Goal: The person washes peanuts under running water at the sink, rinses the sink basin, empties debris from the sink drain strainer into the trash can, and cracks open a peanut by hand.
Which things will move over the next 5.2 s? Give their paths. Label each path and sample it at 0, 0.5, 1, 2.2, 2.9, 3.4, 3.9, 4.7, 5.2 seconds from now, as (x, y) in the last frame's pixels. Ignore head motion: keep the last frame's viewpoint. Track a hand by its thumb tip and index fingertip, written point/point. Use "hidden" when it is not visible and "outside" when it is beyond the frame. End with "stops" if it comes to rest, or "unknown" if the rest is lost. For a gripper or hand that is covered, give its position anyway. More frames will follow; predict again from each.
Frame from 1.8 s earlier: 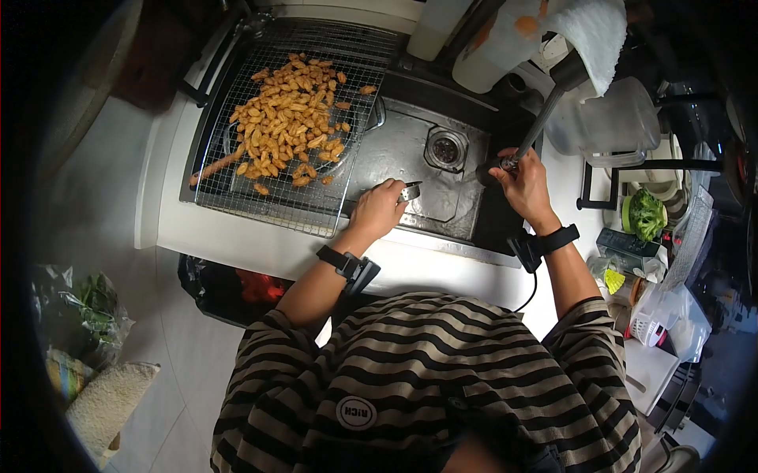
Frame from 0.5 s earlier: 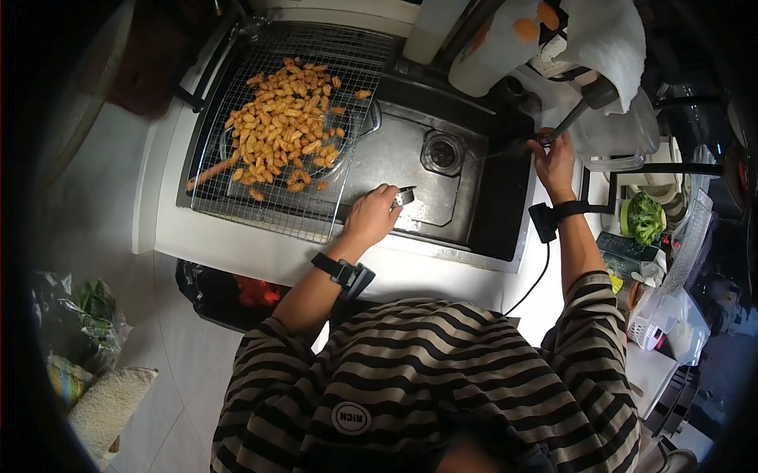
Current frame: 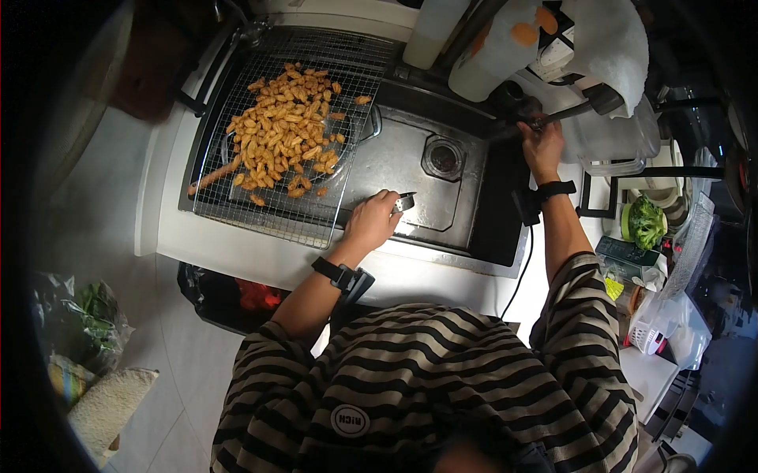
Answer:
dark pull-out faucet spray head: (528, 125) (507, 116) (492, 122) (474, 100) stops
round steel drain cover: (404, 202) (404, 202) (404, 203) (411, 201) (422, 183) (398, 195) stops
steel drain strainer basket: (443, 157) (443, 157) (443, 157) (443, 157) (443, 157) (443, 157) (443, 157) (443, 157) (480, 138)
left hand: (399, 214)/(393, 204) (399, 213)/(393, 204) (400, 213)/(394, 203) (402, 213)/(404, 199) (418, 195)/(416, 177) (395, 215)/(391, 202) stops
right hand: (522, 124)/(535, 117) (503, 116)/(515, 107) (491, 120)/(502, 108) (509, 112)/(507, 86) (427, 103)/(416, 105) (430, 87)/(415, 82) (457, 156)/(450, 146) (443, 169)/(443, 168) (476, 154)/(477, 151)

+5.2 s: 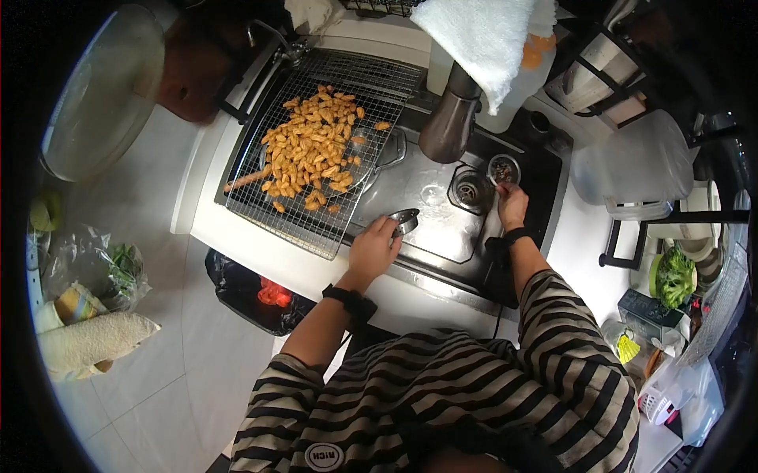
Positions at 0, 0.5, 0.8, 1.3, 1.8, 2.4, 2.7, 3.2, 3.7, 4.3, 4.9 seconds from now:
round steel drain cover: (404, 221) (410, 223) (384, 238) (296, 247) (275, 246) (211, 303) (211, 321) (215, 318) (250, 268) (418, 222) (470, 188)
steel drain strainer basket: (503, 171) (465, 229) (413, 277) (377, 284) (350, 292) (241, 293) (246, 291) (253, 304) (268, 346) (472, 192) hidden
left hand: (398, 237)/(396, 226) (392, 246)/(393, 235) (361, 269)/(356, 258) (278, 285)/(268, 276) (259, 282)/(248, 274) (210, 326)/(199, 323) (211, 344)/(201, 341) (212, 343)/(202, 340) (240, 305)/(228, 297) (413, 236)/(409, 220) (474, 230)/(484, 196)
right hand: (499, 188)/(500, 185) (481, 233)/(484, 228) (448, 275)/(449, 269) (415, 272)/(418, 264) (399, 280)/(398, 274) (265, 279)/(262, 281) (270, 278)/(266, 278) (274, 288)/(269, 289) (329, 336)/(325, 332) (473, 209)/(472, 199) (501, 251)/(503, 241)

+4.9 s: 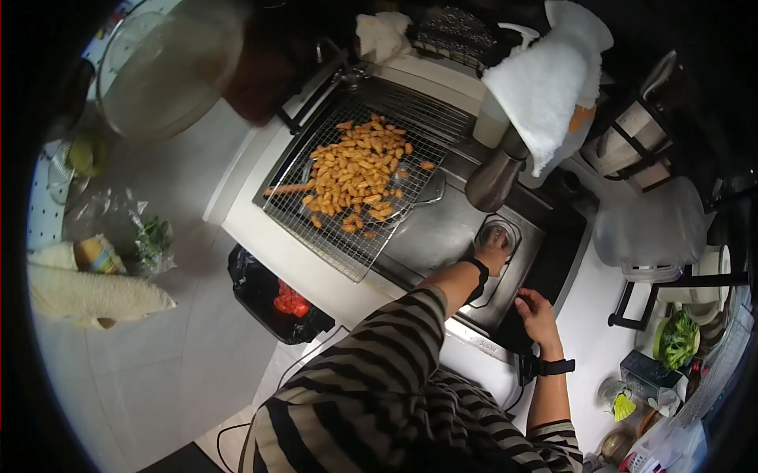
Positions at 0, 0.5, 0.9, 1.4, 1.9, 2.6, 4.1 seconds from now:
left hand: (495, 277)/(509, 247) (426, 284)/(441, 266) (341, 175)/(340, 148) (327, 205)/(325, 178) (334, 195)/(330, 169) (296, 202)/(292, 190) (404, 264)/(416, 284)
right hand: (518, 300)/(521, 291) (486, 279)/(491, 267) (417, 237)/(422, 219) (347, 153)/(349, 134) (368, 176)/(378, 152) (363, 145)/(364, 142) (421, 265)/(414, 263)

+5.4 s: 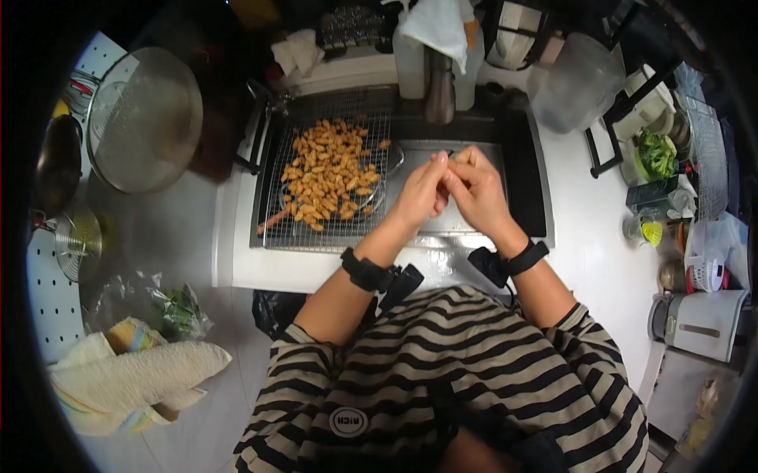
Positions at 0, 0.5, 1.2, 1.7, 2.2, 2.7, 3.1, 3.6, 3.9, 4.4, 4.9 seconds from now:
single peanut in shell: (447, 162) (451, 180) (470, 179) (454, 163) (461, 167) (472, 171) (470, 183) (470, 187) (474, 183) (468, 193) (466, 186)
left hand: (439, 154)/(449, 182) (439, 158)/(459, 179) (454, 166)/(466, 179) (437, 154)/(460, 161) (448, 155)/(455, 161) (460, 158)/(463, 159) (468, 172)/(465, 178) (468, 176)/(470, 178) (470, 172)/(475, 173) (468, 180)/(473, 185) (465, 174)/(470, 174)
right hand: (446, 176)/(440, 165) (461, 177)/(455, 162) (481, 182)/(483, 173) (626, 411)/(615, 411) (500, 139)/(494, 135) (477, 172)/(477, 160) (480, 176)/(478, 184) (484, 176)/(481, 181) (487, 172)/(486, 174) (486, 187)/(482, 178) (548, 214)/(544, 232)

